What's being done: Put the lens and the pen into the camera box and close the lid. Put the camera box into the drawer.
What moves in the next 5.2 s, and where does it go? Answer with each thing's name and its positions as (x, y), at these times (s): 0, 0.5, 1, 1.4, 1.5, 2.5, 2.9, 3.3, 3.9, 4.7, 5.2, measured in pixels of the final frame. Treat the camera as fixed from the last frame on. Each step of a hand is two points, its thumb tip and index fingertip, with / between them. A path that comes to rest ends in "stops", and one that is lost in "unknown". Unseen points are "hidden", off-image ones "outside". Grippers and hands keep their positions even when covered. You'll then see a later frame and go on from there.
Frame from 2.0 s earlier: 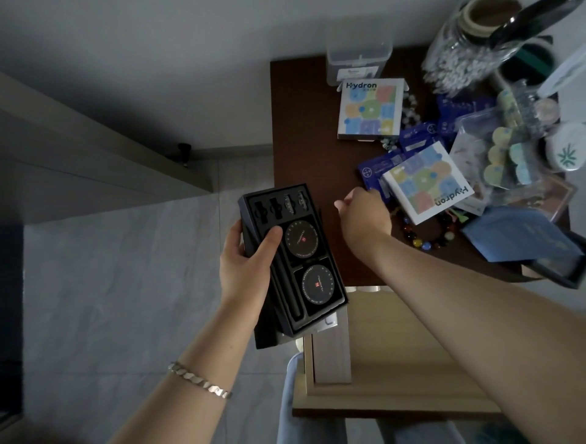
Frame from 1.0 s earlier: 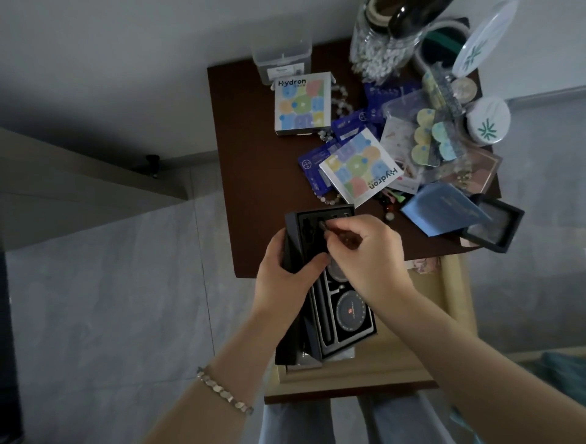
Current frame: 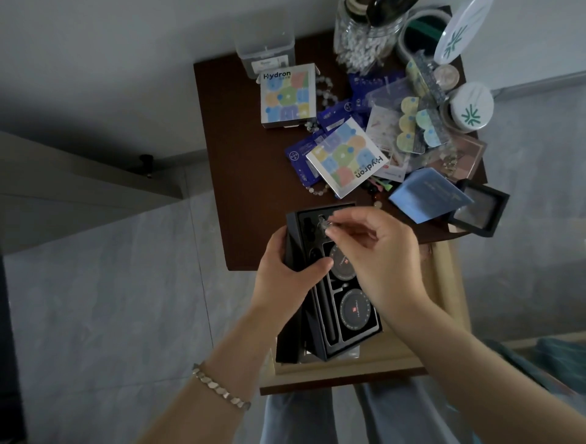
black tray with round discs: (336, 280) (324, 286) (321, 285) (323, 282) (324, 282) (355, 252) (342, 258) (340, 283) (341, 290) (425, 260) hidden
black box sleeve marked 11: (291, 337) (279, 339) (274, 338) (276, 336) (273, 337) (205, 228) (204, 216) (219, 213) (261, 225) (336, 251) (365, 296)
small clear pen tip: (322, 224) (305, 221) (302, 222) (301, 223) (300, 223) (298, 224) (289, 227) (280, 268) hidden hidden hidden
left hand: (333, 258)/(306, 222) (326, 262)/(302, 222) (323, 260)/(299, 220) (321, 263)/(298, 221) (322, 265)/(299, 222) (189, 219)/(185, 226) (186, 208)/(175, 223) (195, 203)/(184, 208) (236, 207)/(225, 207) (258, 204)/(259, 204) (299, 264)/(312, 273)
right hand: (326, 228)/(327, 213) (307, 229)/(306, 215) (299, 225)/(302, 227) (296, 230)/(312, 236) (293, 230)/(316, 234) (382, 228)/(374, 215) (370, 234)/(363, 222) (359, 250)/(353, 241) (343, 241)/(349, 233) (452, 229)/(429, 231) (404, 241)/(393, 249)

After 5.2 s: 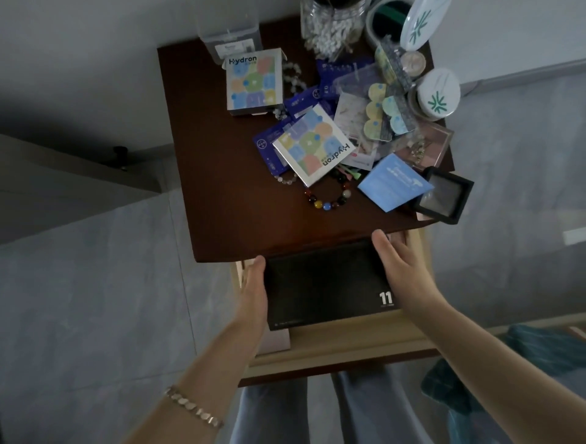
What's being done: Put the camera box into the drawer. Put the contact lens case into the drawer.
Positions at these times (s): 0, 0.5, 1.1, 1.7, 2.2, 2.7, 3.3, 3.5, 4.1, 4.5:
black box sleeve marked 11: (330, 284) (340, 305) (328, 309) (348, 303) stops
colorful Hydron contact lens box: (314, 145) (314, 145) (314, 145) (298, 146) (310, 291) (311, 320) stops
colorful Hydron contact lens box: (255, 81) (255, 81) (255, 81) (255, 81) (255, 81) (255, 81) (255, 81) (251, 84) (270, 144) (286, 191)
left hand: (265, 254)/(282, 263) (281, 264)/(290, 261) (271, 245)/(279, 233) (227, 169)/(231, 154) (300, 267)/(303, 252) (252, 246)/(263, 240) (219, 158)/(226, 147) (209, 148)/(215, 136) (237, 154)/(221, 147) (250, 135)/(251, 142)
right hand: (369, 228)/(361, 237) (361, 266)/(362, 279) (346, 286)/(345, 285) (293, 190)/(310, 114) (316, 276)/(311, 253) (319, 312)/(311, 292) (257, 113)/(256, 47) (263, 122)/(259, 49) (260, 172)/(269, 150) (323, 169)/(318, 156)

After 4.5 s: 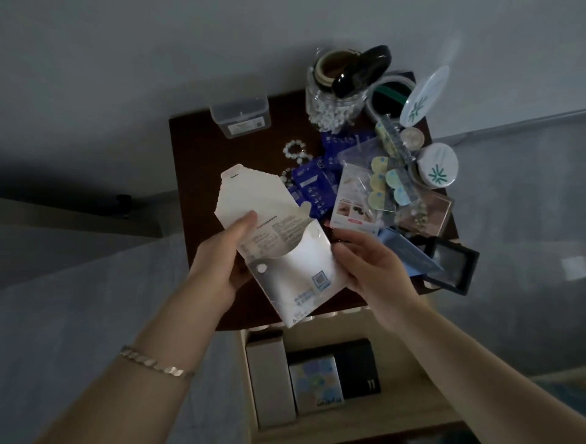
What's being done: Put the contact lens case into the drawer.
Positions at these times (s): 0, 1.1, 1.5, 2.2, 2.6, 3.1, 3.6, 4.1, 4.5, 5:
colorful Hydron contact lens box: (295, 270) (302, 274) (280, 276) (275, 284) (276, 294) (288, 319) (284, 309) (288, 323) (294, 326) (295, 287)
contact lens blister strips: (387, 183) (387, 183) (381, 167) (370, 182) (324, 200) (294, 259) (317, 256) (286, 291) (286, 304) hidden
left hand: (260, 216)/(260, 220) (284, 231)/(277, 218) (262, 242)/(235, 214) (263, 255)/(241, 222) (245, 257)/(256, 232) (255, 254)/(278, 251) (246, 255)/(271, 250) (250, 263)/(274, 262) (270, 263)/(291, 261) (257, 235)/(275, 227)
right hand: (332, 248)/(326, 234) (335, 258)/(324, 240) (365, 182)/(400, 156) (380, 198)/(390, 168) (307, 206)/(310, 192) (281, 267)/(282, 265) (307, 256)/(300, 260) (293, 297)/(280, 277) (285, 311)/(274, 310) (352, 202)/(330, 199)

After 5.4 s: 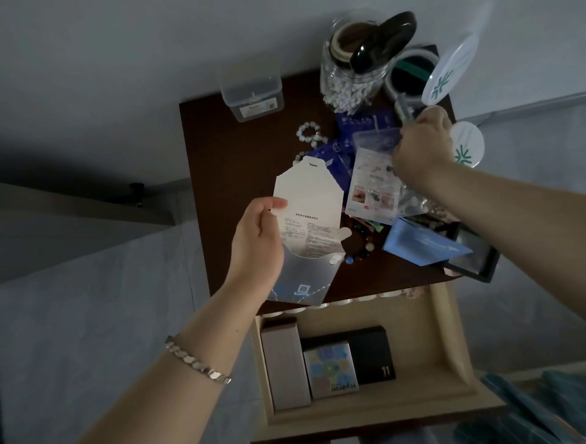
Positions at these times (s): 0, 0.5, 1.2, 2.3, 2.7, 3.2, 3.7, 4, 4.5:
colorful Hydron contact lens box: (307, 261) (303, 265) (306, 291) (342, 333) (344, 330) (332, 317) (320, 313) (329, 319) (322, 303)
contact lens blister strips: (406, 112) (375, 116) (306, 274) hidden hidden hidden hidden hidden hidden
left hand: (265, 207)/(283, 199) (260, 215)/(279, 206) (266, 225)/(288, 218) (309, 273)/(301, 259) (312, 270)/(314, 263) (304, 261)/(304, 254) (293, 269)/(310, 261) (301, 268)/(313, 260) (287, 243)/(299, 232)
right hand: (407, 149)/(409, 145) (389, 140)/(377, 129) (331, 275)/(322, 268) (374, 279)/(380, 263) (372, 273)/(371, 269) (359, 281)/(351, 264) (346, 308)/(341, 261) (353, 259)/(350, 268) (351, 300)/(340, 297)

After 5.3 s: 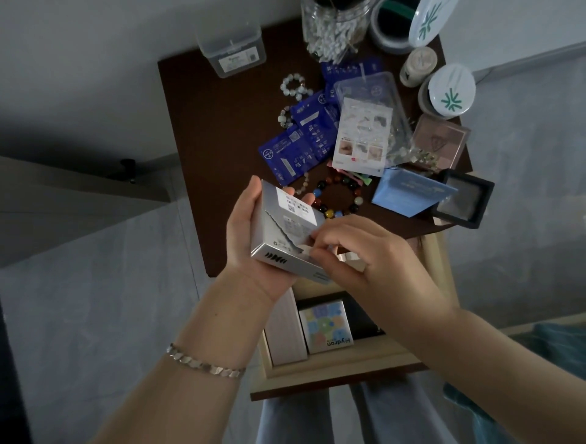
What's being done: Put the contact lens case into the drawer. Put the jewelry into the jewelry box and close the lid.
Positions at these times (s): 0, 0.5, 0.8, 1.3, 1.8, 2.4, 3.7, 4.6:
colorful Hydron contact lens box: (288, 231) (286, 241) (339, 263) (370, 319) stops
light blue packet: (410, 191) (410, 191) (410, 191) (410, 191) (410, 191) (418, 196) (355, 281) hidden
black framed jewelry box: (463, 199) (463, 199) (463, 199) (463, 199) (463, 199) (463, 199) (463, 199) (410, 229)
left hand: (263, 179)/(303, 190) (254, 185)/(276, 204) (312, 217)/(322, 216) (324, 297)/(331, 297) (329, 268)/(337, 269) (344, 220)/(352, 213) (299, 287)/(305, 278) (412, 184)/(448, 203)
right hand: (315, 247)/(311, 251) (315, 262)/(307, 239) (344, 269)/(349, 254) (389, 319)/(396, 315) (376, 299)/(371, 279) (427, 196)/(424, 182) (375, 270)/(364, 258) (412, 244)/(410, 192)

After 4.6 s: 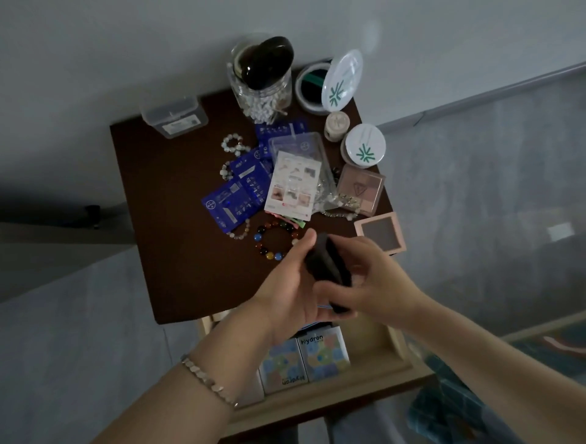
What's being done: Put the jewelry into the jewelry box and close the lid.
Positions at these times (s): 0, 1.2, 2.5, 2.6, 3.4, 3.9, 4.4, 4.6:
black framed jewelry box: (329, 270) (300, 283) (311, 279) (306, 284) (267, 264) (289, 261) (294, 265) (290, 261)
pale beaded silver bracelet: (346, 206) (346, 206) (346, 206) (346, 206) (342, 211) (332, 251) (288, 282) (291, 283)
left hand: (316, 234)/(349, 248) (289, 246)/(308, 271) (289, 245)/(289, 242) (282, 245)/(315, 264) (245, 235)/(278, 247) (261, 235)/(301, 244) (289, 251)/(305, 253) (289, 267)/(293, 243)
right hand: (308, 291)/(311, 242) (304, 294)/(292, 280) (323, 285)/(308, 265) (316, 301)/(301, 280) (353, 203)/(361, 196) (334, 266)/(339, 264) (294, 313)/(297, 301) (301, 286)/(305, 281)

